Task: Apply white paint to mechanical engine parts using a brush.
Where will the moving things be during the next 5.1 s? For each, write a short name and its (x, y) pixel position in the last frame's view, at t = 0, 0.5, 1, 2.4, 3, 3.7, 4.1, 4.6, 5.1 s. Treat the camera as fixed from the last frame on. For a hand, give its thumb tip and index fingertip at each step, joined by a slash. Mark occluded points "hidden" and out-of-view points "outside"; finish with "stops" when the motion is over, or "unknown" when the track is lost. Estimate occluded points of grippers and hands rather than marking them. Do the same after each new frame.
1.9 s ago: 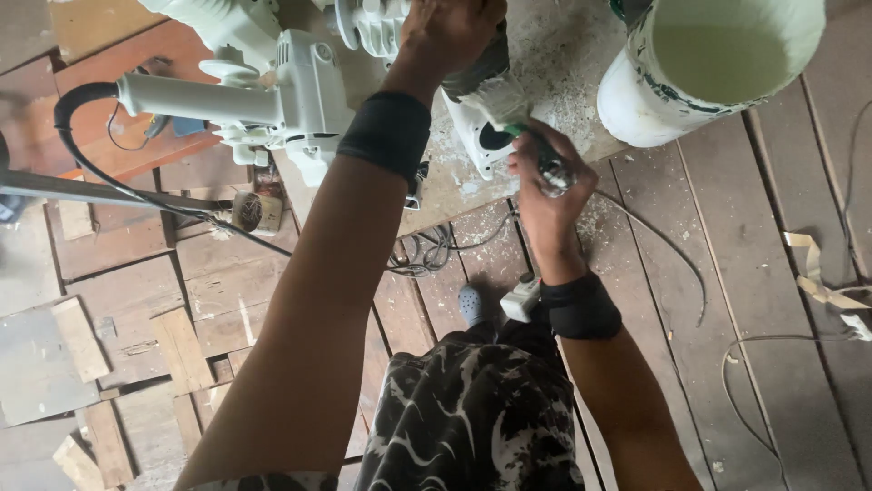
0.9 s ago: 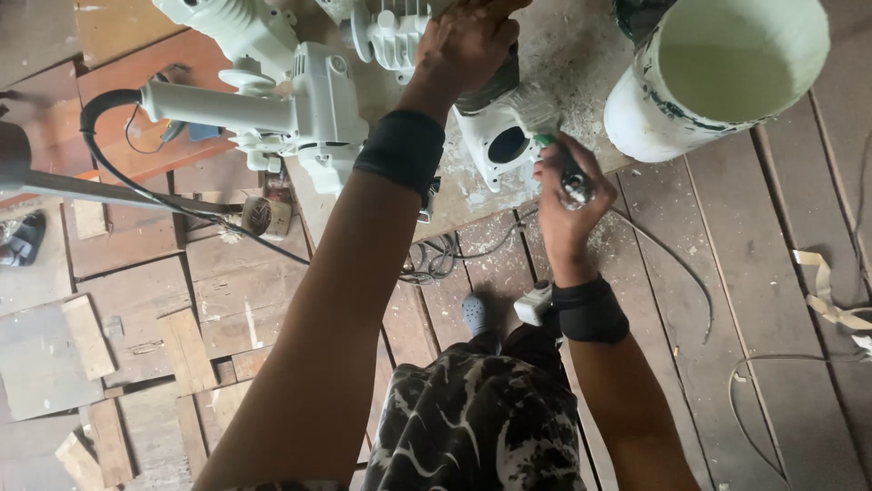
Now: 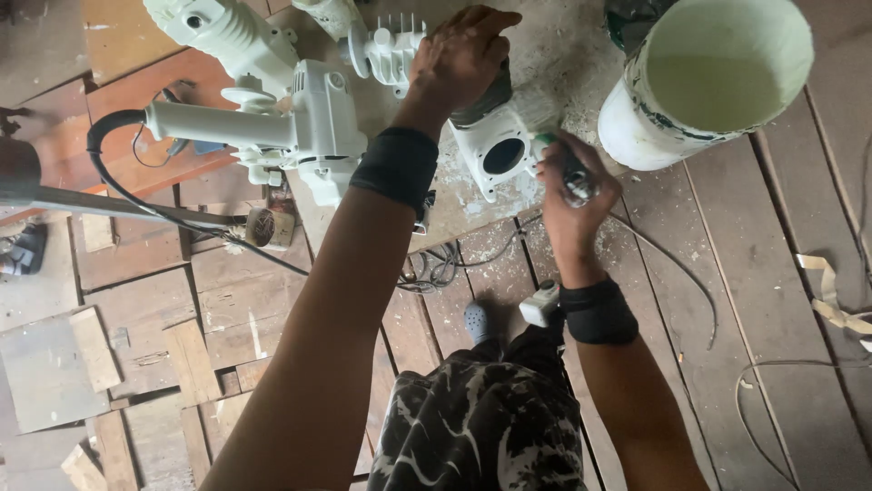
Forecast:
green-handled paintbrush: (550, 145) (479, 176) (505, 199) (474, 176) (479, 174) (552, 99) (503, 158) (452, 170) (468, 175)
half-painted finned engine cylinder: (490, 128) (493, 120) (486, 118) (484, 125) (485, 123) (481, 126) (475, 117) (485, 121) (486, 123)
left hand: (500, 36)/(514, 15) (495, 36)/(510, 15) (492, 42)/(505, 26) (490, 49)/(501, 29) (487, 51)/(494, 38) (484, 45)/(499, 21) (487, 46)/(495, 30) (495, 55)/(500, 39) (494, 50)/(504, 33)
right hand: (554, 150)/(557, 133) (471, 184)/(479, 163) (504, 213)/(510, 197) (477, 192)/(486, 167) (476, 185)/(485, 164) (558, 97)/(557, 87) (509, 166)/(512, 151) (445, 180)/(449, 160) (461, 185)/(466, 167)

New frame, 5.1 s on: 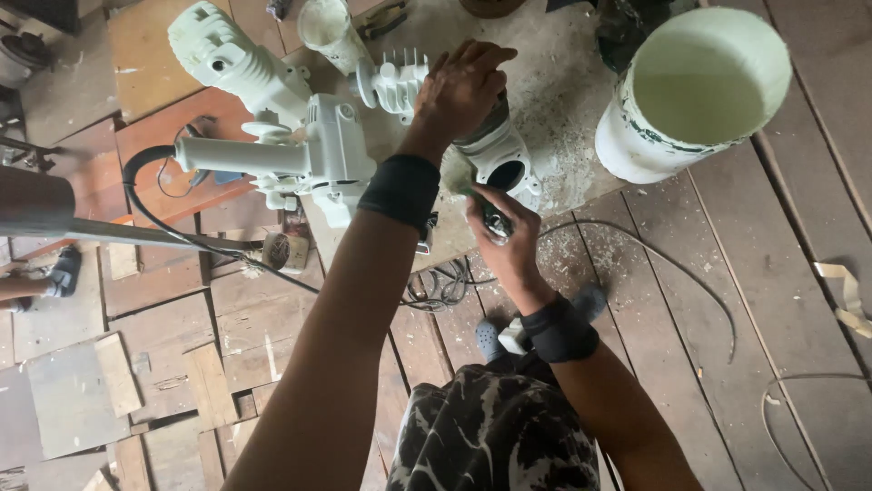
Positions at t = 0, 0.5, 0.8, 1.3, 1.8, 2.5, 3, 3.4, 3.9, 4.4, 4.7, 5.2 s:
green-handled paintbrush: (474, 195) (550, 148) (571, 144) (579, 150) (517, 187) (552, 174) (481, 209) (563, 163) (533, 185) (491, 203) (509, 198) (472, 213)
left hand: (497, 82)/(505, 66) (498, 76)/(510, 49) (496, 76)/(510, 52) (498, 73)/(512, 50) (498, 82)/(511, 59) (499, 89)/(509, 73) (504, 94)/(504, 89) (510, 86)/(523, 54) (508, 89)/(522, 57) (510, 89)/(524, 56) (513, 92)/(525, 63) (506, 90)/(519, 56)
right hand: (469, 204)/(472, 187) (552, 153)/(555, 141) (574, 149)/(575, 136) (574, 158)/(579, 146) (514, 199)/(522, 181) (554, 177)/(560, 166) (490, 210)/(491, 200) (563, 169)/(565, 158) (532, 191)/(536, 177) (491, 214)/(498, 192) (501, 207)/(509, 191) (472, 222)/(474, 198)

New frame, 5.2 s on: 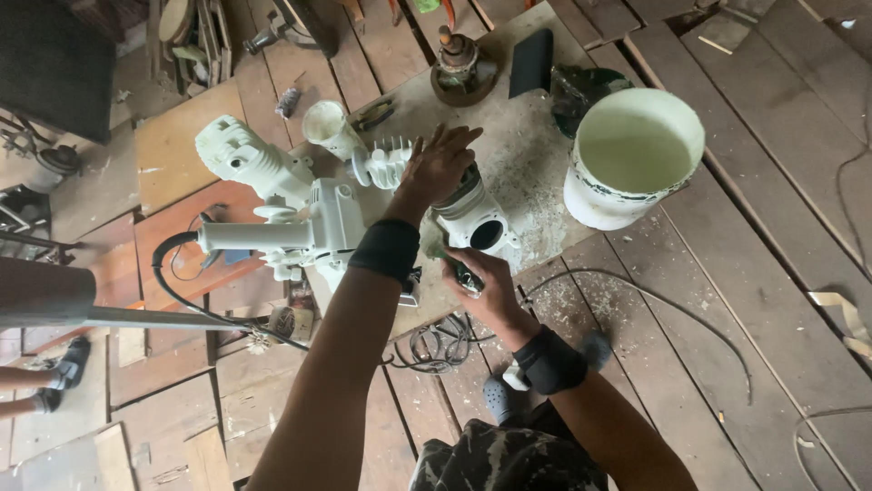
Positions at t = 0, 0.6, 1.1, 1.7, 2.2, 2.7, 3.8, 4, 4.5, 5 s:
green-handled paintbrush: (444, 258) (520, 204) (523, 177) (520, 218) (551, 213) (700, 115) (594, 157) (621, 140) (633, 100) (667, 99)
half-painted finned engine cylinder: (470, 211) (473, 214) (473, 214) (476, 211) (479, 211) (477, 230) (437, 241) stops
left hand: (469, 157)/(478, 130) (473, 160)/(481, 132) (476, 159)/(472, 115) (477, 157)/(465, 116) (479, 156)/(471, 123) (481, 173)/(466, 141) (454, 182)/(410, 172) stops
right hand: (445, 266)/(445, 245) (522, 208)/(522, 202) (528, 179)/(527, 175) (528, 221)/(527, 212) (556, 215)/(554, 207) (709, 106)/(713, 106) (599, 162)/(592, 146) (607, 139)/(611, 123) (638, 97)/(630, 87) (686, 98)/(666, 98)

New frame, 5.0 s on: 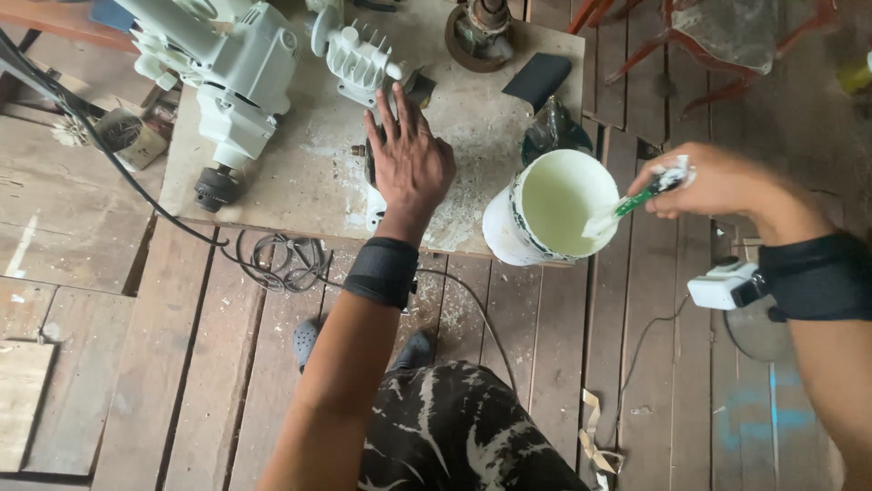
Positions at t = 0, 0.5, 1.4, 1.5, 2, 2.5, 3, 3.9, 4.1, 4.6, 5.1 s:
green-handled paintbrush: (631, 203) (690, 225) (702, 209) (665, 216) (678, 216) (696, 223) (683, 238) (651, 239) (684, 246) (675, 252) (643, 230)
left hand: (437, 143)/(404, 96) (435, 140)/(406, 93) (431, 135)/(403, 92) (430, 133)/(402, 88) (427, 136)/(399, 87) stops
right hand: (643, 212)/(629, 202) (705, 240)/(707, 228) (740, 213)/(739, 219) (708, 216)/(705, 216) (708, 220)/(705, 222) (732, 232)/(730, 235) (705, 260)/(702, 251) (690, 249)/(684, 242) (713, 257)/(708, 254) (707, 261)/(693, 257) (684, 230)/(670, 247)

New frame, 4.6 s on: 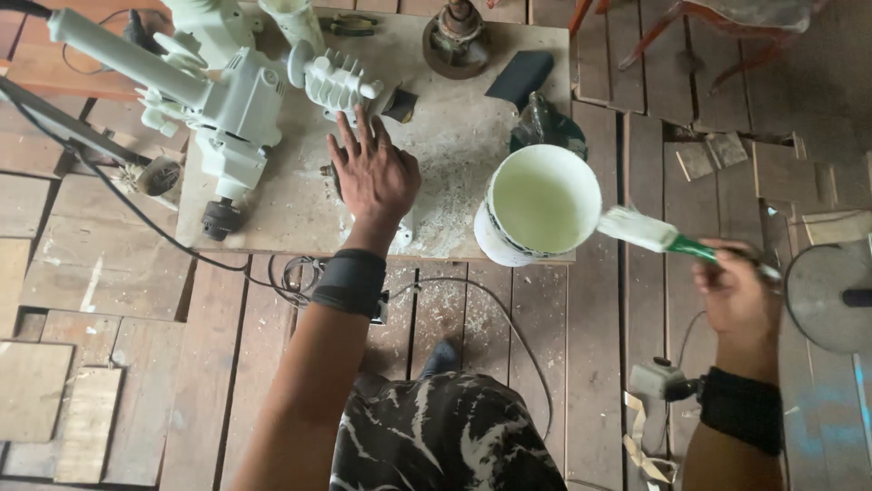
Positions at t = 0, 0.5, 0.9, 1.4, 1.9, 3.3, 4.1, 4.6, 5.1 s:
green-handled paintbrush: (684, 245) (645, 225) (680, 246) (672, 228) (638, 208) (623, 249) (563, 246) (451, 208) (433, 192)
half-painted finned engine cylinder: (362, 199) (361, 198) (358, 200) (387, 195) (403, 197) (412, 205) (409, 183) stops
left hand: (397, 155)/(368, 114) (395, 156)/(366, 115) (394, 155)/(366, 115) (402, 142)/(387, 122) (416, 147)/(409, 116) (432, 171)/(440, 151) (434, 126)/(441, 120) (436, 116)/(443, 112) (438, 111)/(446, 103)
right hand: (721, 253)/(705, 249) (691, 222)/(676, 241) (724, 247)/(705, 249) (719, 248)/(689, 241) (684, 216)/(657, 217) (667, 264)/(640, 259) (586, 266)/(579, 251) (449, 222)/(458, 203) (428, 206)/(437, 181)

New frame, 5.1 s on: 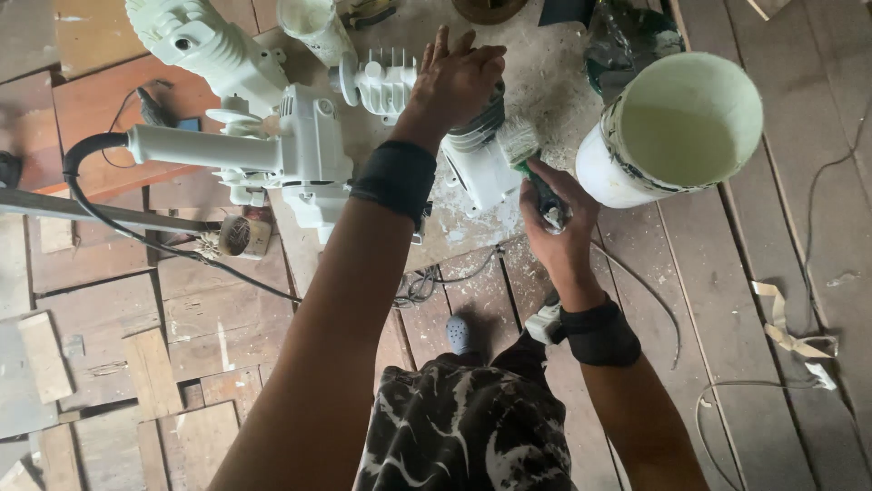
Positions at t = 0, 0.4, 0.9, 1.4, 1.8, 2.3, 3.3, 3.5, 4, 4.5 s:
green-handled paintbrush: (530, 170) (487, 199) (534, 163) (527, 179) (547, 168) (537, 154) (559, 145) (540, 151) (533, 165) (489, 194)
right hand: (528, 186)/(532, 159) (486, 215)/(491, 187) (531, 175)/(537, 151) (520, 198)/(525, 176) (549, 181)/(553, 160) (531, 170)/(534, 150) (561, 156)/(563, 138) (541, 161)/(541, 141) (534, 172)/(542, 153) (488, 206)/(494, 182)

